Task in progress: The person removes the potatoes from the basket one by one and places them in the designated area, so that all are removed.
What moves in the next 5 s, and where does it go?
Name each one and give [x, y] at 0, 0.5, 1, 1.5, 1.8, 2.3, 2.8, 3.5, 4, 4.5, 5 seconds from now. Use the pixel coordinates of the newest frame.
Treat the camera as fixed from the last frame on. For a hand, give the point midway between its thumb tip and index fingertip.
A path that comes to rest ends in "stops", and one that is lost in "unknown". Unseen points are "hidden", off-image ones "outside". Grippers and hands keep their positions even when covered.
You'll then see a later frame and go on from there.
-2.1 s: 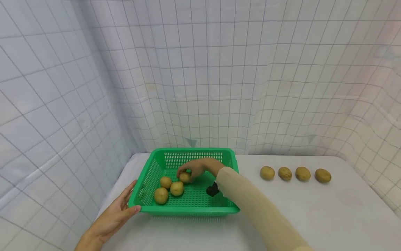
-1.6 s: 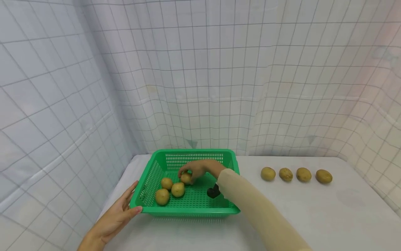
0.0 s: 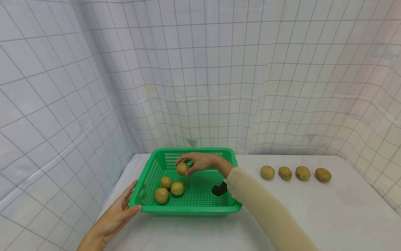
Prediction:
small yellow-brown potato: [182, 169] [184, 166] [191, 163] [196, 163] [198, 161] [203, 159] [207, 159] [213, 159] [219, 160] [227, 161] [235, 162]
right hand: [174, 170] [177, 165] [182, 162] [188, 162] [190, 161] [195, 159] [199, 158] [205, 159] [212, 160] [218, 160] [226, 162]

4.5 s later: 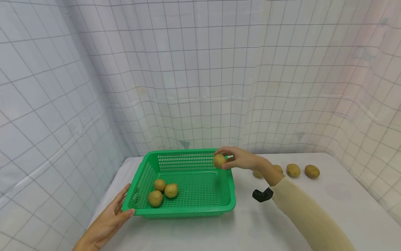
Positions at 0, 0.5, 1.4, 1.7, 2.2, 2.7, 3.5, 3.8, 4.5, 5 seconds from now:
small yellow-brown potato: [220, 161] [227, 162] [242, 168] [245, 171] [253, 178] [260, 182] [262, 186] stops
right hand: [211, 161] [219, 162] [233, 168] [236, 171] [246, 178] [253, 181] [253, 186] [254, 187] [256, 183] [253, 176]

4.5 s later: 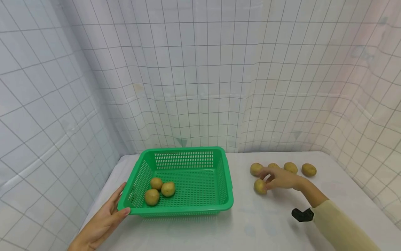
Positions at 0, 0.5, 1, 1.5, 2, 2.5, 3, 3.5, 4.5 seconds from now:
right hand: [253, 182] [250, 175] [244, 169] [239, 164] [230, 161] [221, 159] [210, 159] [195, 160] [180, 166]

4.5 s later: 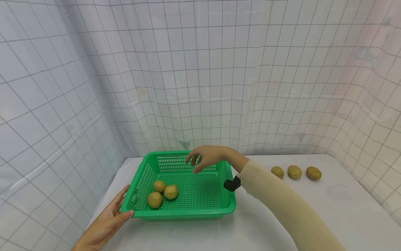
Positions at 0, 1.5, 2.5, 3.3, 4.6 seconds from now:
round pale yellow potato: [171, 192] [171, 192] [171, 193] [172, 183] [185, 174]
right hand: [183, 168] [162, 187] [164, 195] [164, 186] [175, 177]

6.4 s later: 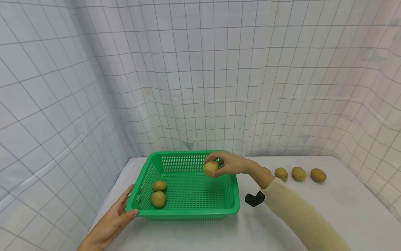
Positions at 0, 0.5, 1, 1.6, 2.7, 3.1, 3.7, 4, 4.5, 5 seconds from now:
round pale yellow potato: [211, 169] [218, 167] [230, 167] [246, 168] [269, 178] [279, 181] [286, 191] [287, 192] stops
right hand: [201, 171] [208, 168] [220, 168] [235, 169] [260, 178] [269, 180] [277, 189] [277, 190] [278, 190] [280, 188]

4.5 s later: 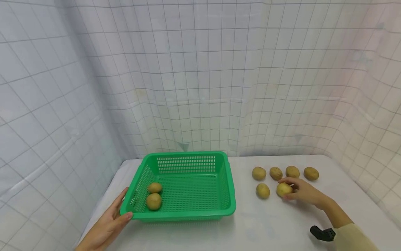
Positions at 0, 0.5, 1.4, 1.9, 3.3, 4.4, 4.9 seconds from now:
right hand: [273, 189] [275, 187] [273, 176] [266, 175] [240, 164] [211, 159] [194, 163]

